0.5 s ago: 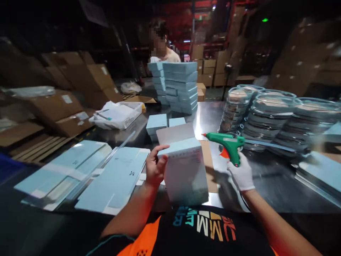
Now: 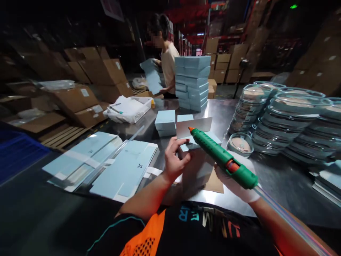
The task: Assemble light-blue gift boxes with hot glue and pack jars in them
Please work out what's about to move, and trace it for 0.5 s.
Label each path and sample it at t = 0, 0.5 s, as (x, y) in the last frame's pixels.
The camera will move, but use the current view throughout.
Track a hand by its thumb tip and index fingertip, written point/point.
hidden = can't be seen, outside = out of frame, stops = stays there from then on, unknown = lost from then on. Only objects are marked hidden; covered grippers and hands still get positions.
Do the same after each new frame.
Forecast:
green hot glue gun: (224, 159) (239, 142)
right hand: (211, 164)/(218, 167) (226, 150)/(227, 151)

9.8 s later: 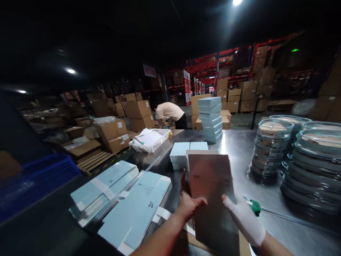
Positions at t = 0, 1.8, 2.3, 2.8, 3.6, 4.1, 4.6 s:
green hot glue gun: (252, 206) (234, 212) hidden hidden (255, 200) stops
light-blue gift box: (211, 199) (207, 217) (209, 211) (223, 209) (225, 202) (189, 170) (191, 169)
round clear lidded jar: (274, 128) (274, 128) (274, 128) (274, 128) (274, 128) (268, 130) (269, 136)
left hand: (208, 202)/(188, 169) (203, 198)/(197, 186) (202, 198)/(196, 185) (204, 189)/(200, 180) (210, 200)/(212, 188) (174, 170)/(160, 158) (181, 182)/(173, 172)
right hand: (221, 192)/(217, 178) (227, 219)/(230, 222) unknown

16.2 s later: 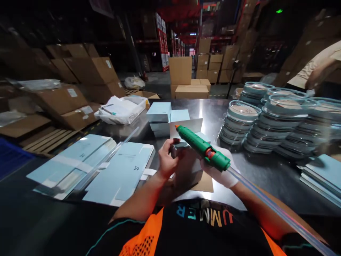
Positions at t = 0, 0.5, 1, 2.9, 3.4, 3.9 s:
green hot glue gun: hidden (221, 149) (219, 168) stops
light-blue gift box: (188, 162) (189, 160) (196, 160) (190, 157) (197, 149) (189, 164)
round clear lidded jar: (244, 111) (244, 111) (244, 111) (217, 145) (201, 155) (190, 162)
left hand: (186, 148)/(179, 142) (179, 145)/(174, 139) (188, 150)/(184, 143) (184, 172)/(175, 157) unknown

